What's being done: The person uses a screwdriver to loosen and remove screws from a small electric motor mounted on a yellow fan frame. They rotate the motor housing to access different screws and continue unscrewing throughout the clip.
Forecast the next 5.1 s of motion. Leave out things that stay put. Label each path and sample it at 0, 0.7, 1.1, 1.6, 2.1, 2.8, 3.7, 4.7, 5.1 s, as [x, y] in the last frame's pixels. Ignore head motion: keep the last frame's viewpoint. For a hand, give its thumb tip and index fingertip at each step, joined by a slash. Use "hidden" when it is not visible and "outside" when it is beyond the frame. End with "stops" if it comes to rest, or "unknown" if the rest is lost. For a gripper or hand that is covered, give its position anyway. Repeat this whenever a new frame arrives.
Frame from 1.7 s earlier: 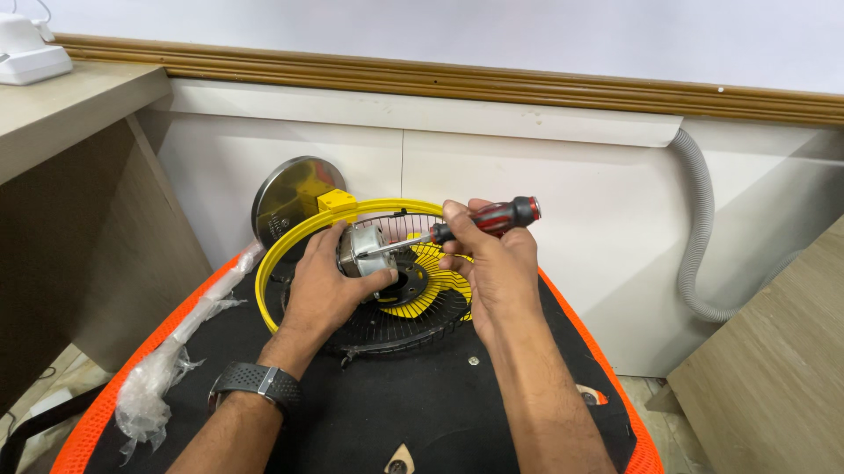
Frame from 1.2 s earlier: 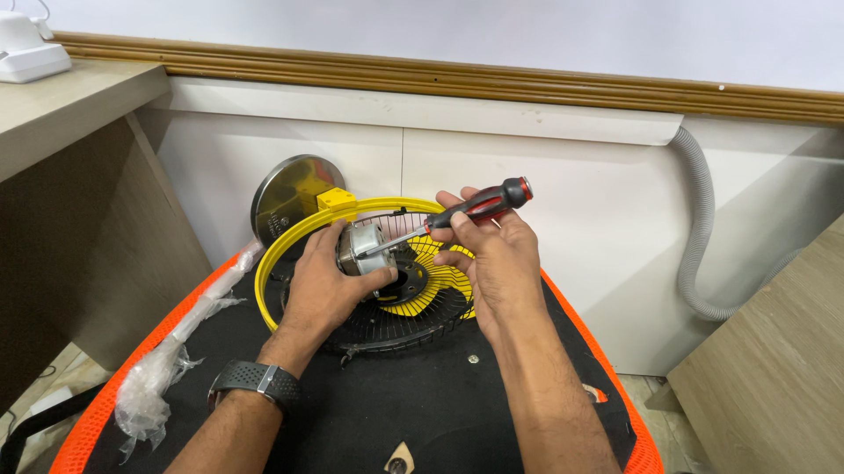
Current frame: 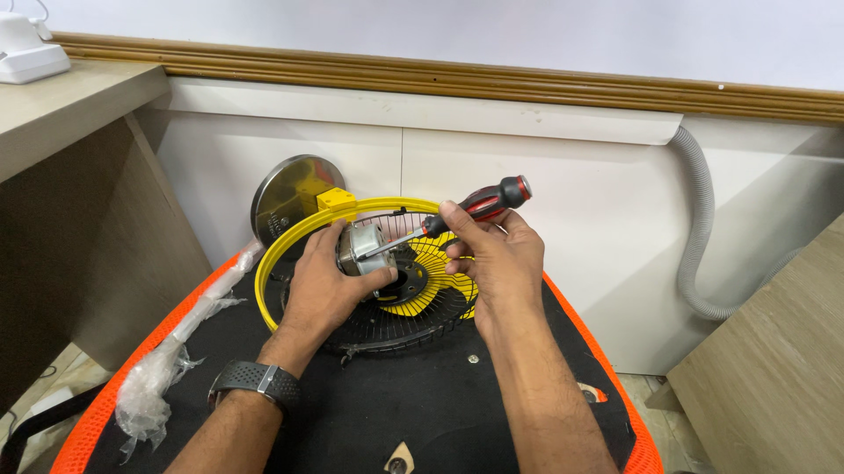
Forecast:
red and black screwdriver: [462, 213] [462, 219] [470, 226] [478, 224] [503, 238] [486, 226] [453, 213] [437, 227] [430, 221]
left hand: [392, 276]/[337, 222] [392, 275]/[336, 221] [391, 275]/[337, 222] [402, 268]/[337, 222] [375, 266]/[332, 227] [364, 262]/[331, 226] [319, 238]/[332, 228] [325, 232]/[330, 226] [324, 229]/[327, 224]
right hand: [447, 212]/[465, 212] [452, 214]/[471, 210] [475, 209]/[480, 208] [491, 202]/[487, 206] [525, 214]/[521, 226] [495, 218]/[492, 219] [454, 203]/[459, 202] [424, 213]/[431, 220] [426, 217]/[440, 215]

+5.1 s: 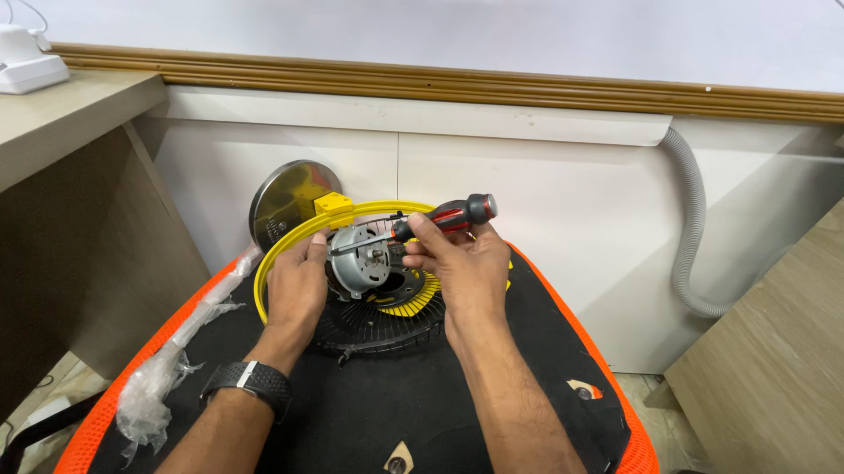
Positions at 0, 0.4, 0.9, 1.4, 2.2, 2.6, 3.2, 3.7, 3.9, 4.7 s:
right hand: [418, 220]/[432, 219] [423, 222]/[440, 207] [439, 221]/[457, 200] [423, 217]/[447, 197] [433, 222]/[451, 204] [429, 223]/[450, 205] [418, 220]/[439, 213] [419, 219]/[442, 206] [419, 217]/[430, 200] [424, 217]/[436, 199]

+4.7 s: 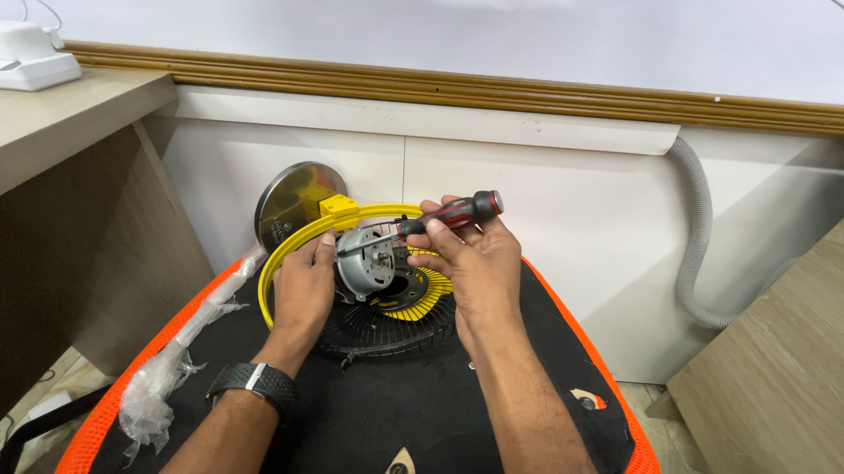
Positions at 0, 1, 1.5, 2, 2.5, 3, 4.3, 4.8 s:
right hand: [433, 222]/[445, 205] [427, 223]/[446, 211] [428, 219]/[454, 194] [431, 220]/[446, 203] [424, 226]/[446, 221] [425, 217]/[434, 214] [434, 228]/[454, 204] [450, 209]/[458, 226]

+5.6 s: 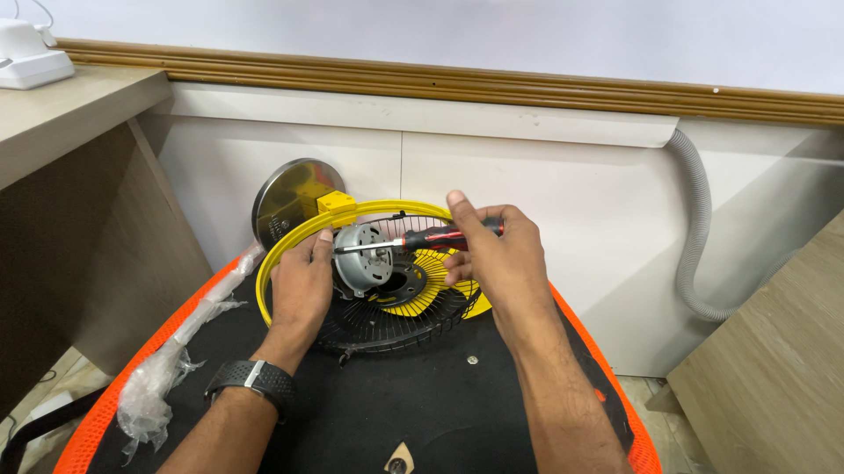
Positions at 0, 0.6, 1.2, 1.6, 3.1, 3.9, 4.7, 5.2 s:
right hand: [456, 194]/[463, 219] [455, 213]/[469, 220] [463, 216]/[470, 229] [460, 211]/[468, 234] [468, 221]/[475, 227] [457, 215]/[486, 224] [467, 224]/[471, 217] [460, 219]/[471, 215]

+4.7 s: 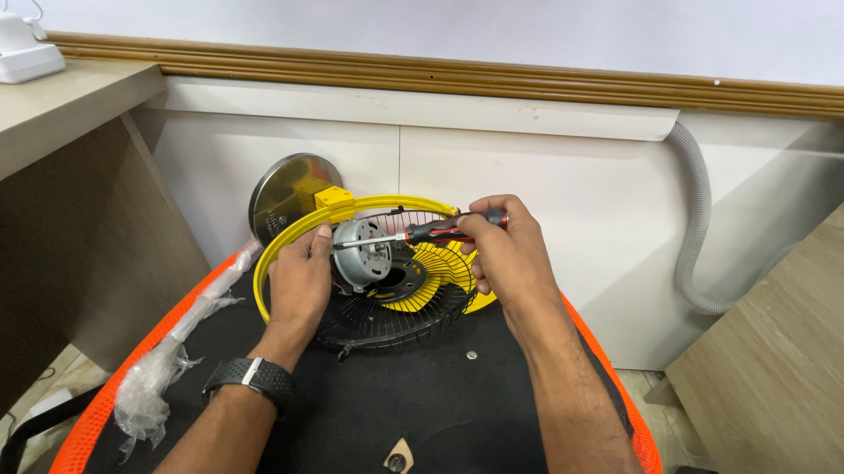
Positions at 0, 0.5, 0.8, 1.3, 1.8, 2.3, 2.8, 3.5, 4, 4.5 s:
red and black screwdriver: [430, 232] [430, 228] [430, 229] [429, 229] [431, 228] [431, 229] [425, 226] [453, 239] [448, 254] [450, 254]
silver electric motor: [360, 252] [357, 253] [358, 254] [359, 255] [359, 255] [357, 253] [353, 246] [350, 239] stops
left hand: [324, 228]/[326, 231] [319, 231]/[324, 228] [320, 233]/[324, 233] [328, 234]/[323, 230] [331, 235]/[307, 237] [333, 235]/[312, 250] [334, 240]/[307, 230] [350, 255]/[314, 232] [356, 254]/[317, 235] [361, 274]/[308, 230]
right hand: [468, 219]/[472, 213] [461, 214]/[472, 211] [466, 216]/[469, 200] [478, 222]/[475, 203] [478, 233]/[477, 204] [480, 221]/[483, 215] [468, 217]/[475, 216] [504, 219]/[501, 224] [482, 232]/[485, 235] [485, 231]/[487, 239]

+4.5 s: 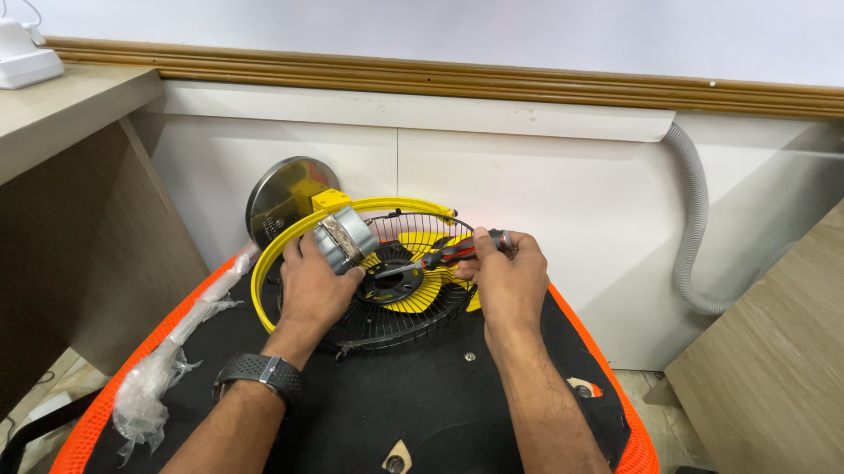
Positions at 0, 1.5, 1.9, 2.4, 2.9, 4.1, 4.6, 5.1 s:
red and black screwdriver: [448, 254] [425, 242] [429, 252] [452, 245] [450, 241] [523, 230] [485, 219] [465, 237]
silver electric motor: [344, 238] [345, 239] [344, 240] [347, 240] [351, 243] [342, 242] [356, 243] [365, 262]
yellow fan frame with round metal base: [330, 207] [330, 207] [330, 207] [330, 207] [330, 207] [334, 209] [342, 206] [351, 206]
left hand: [359, 274]/[307, 231] [359, 279]/[306, 234] [353, 271]/[293, 232] [361, 271]/[302, 240] [385, 264]/[328, 225] [359, 245]/[300, 229] [359, 235]/[301, 212] [333, 225]/[311, 210]
right hand: [482, 231]/[485, 238] [391, 242]/[417, 241] [401, 259]/[418, 254] [440, 226]/[451, 244] [430, 227]/[444, 245] [558, 214]/[545, 225] [515, 197]/[502, 211] [466, 219]/[462, 225]

